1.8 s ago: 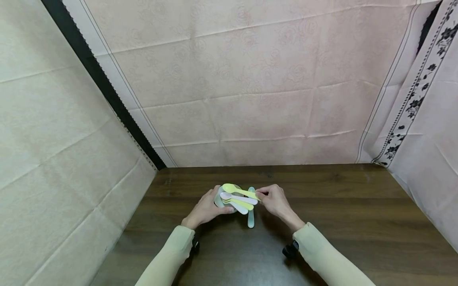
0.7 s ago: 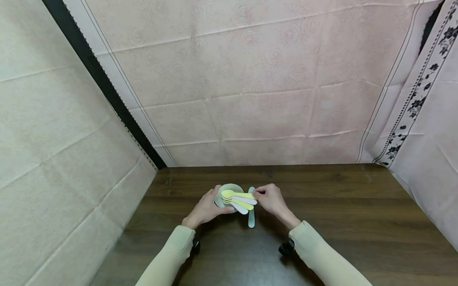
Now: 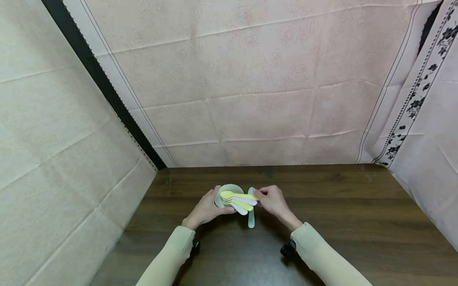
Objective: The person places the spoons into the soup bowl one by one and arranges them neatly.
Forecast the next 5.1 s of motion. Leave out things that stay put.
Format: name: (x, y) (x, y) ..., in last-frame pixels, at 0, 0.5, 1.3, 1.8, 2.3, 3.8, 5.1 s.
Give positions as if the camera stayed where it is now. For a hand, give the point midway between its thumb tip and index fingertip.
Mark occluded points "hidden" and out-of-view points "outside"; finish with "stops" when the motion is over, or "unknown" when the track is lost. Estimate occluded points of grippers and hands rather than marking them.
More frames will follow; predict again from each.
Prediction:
right hand: (252, 194) (256, 193) (264, 196) (262, 201) (261, 207) (255, 218) (252, 223)

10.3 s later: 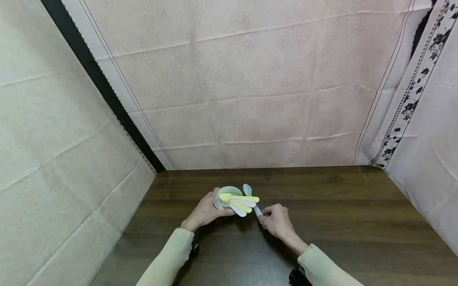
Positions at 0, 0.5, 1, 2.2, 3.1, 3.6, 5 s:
light blue plastic spoon: (255, 204) (256, 202) (257, 200) (256, 193) (250, 192) (245, 192) (239, 195)
right hand: (258, 219) (260, 215) (264, 210) (266, 199) (262, 195) (259, 193) (251, 192)

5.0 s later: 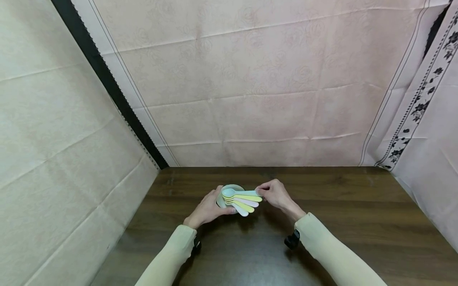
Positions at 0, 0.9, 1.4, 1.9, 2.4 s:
right hand: (255, 191) (255, 192) (255, 191) (262, 192) (268, 192)

